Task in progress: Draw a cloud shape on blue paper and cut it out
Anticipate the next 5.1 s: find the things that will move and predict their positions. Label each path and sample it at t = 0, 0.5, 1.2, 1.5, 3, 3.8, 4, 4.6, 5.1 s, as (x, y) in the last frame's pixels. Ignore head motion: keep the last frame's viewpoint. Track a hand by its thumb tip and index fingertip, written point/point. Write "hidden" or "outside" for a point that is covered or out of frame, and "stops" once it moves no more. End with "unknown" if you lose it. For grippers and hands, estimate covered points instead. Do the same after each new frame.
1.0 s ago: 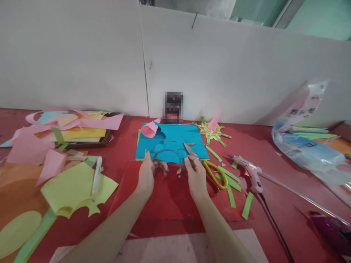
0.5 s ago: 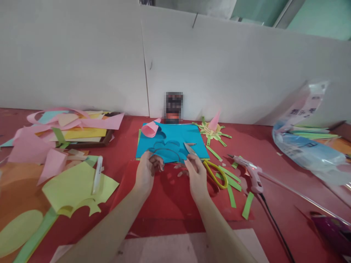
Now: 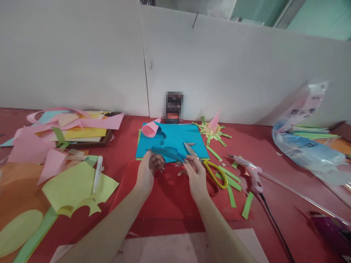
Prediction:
blue paper cloud cutout: (168, 153) (169, 156) (172, 159) (173, 161) (174, 162) (175, 159) (175, 160) (173, 164) (174, 163)
left hand: (152, 151)/(160, 161) (157, 157)/(161, 157) (160, 155)/(162, 155) (162, 155)/(165, 156) (158, 153)/(159, 154) (159, 153)/(159, 155) (158, 153)/(159, 155) (170, 158)/(170, 152) (170, 159)/(172, 155)
right hand: (184, 160)/(184, 158) (188, 159)/(186, 157) (188, 158)/(187, 156) (187, 157)/(188, 155) (200, 155)/(192, 156) (190, 158)/(193, 165) (191, 157)/(194, 165) (187, 159)/(188, 163) (187, 158)/(187, 162)

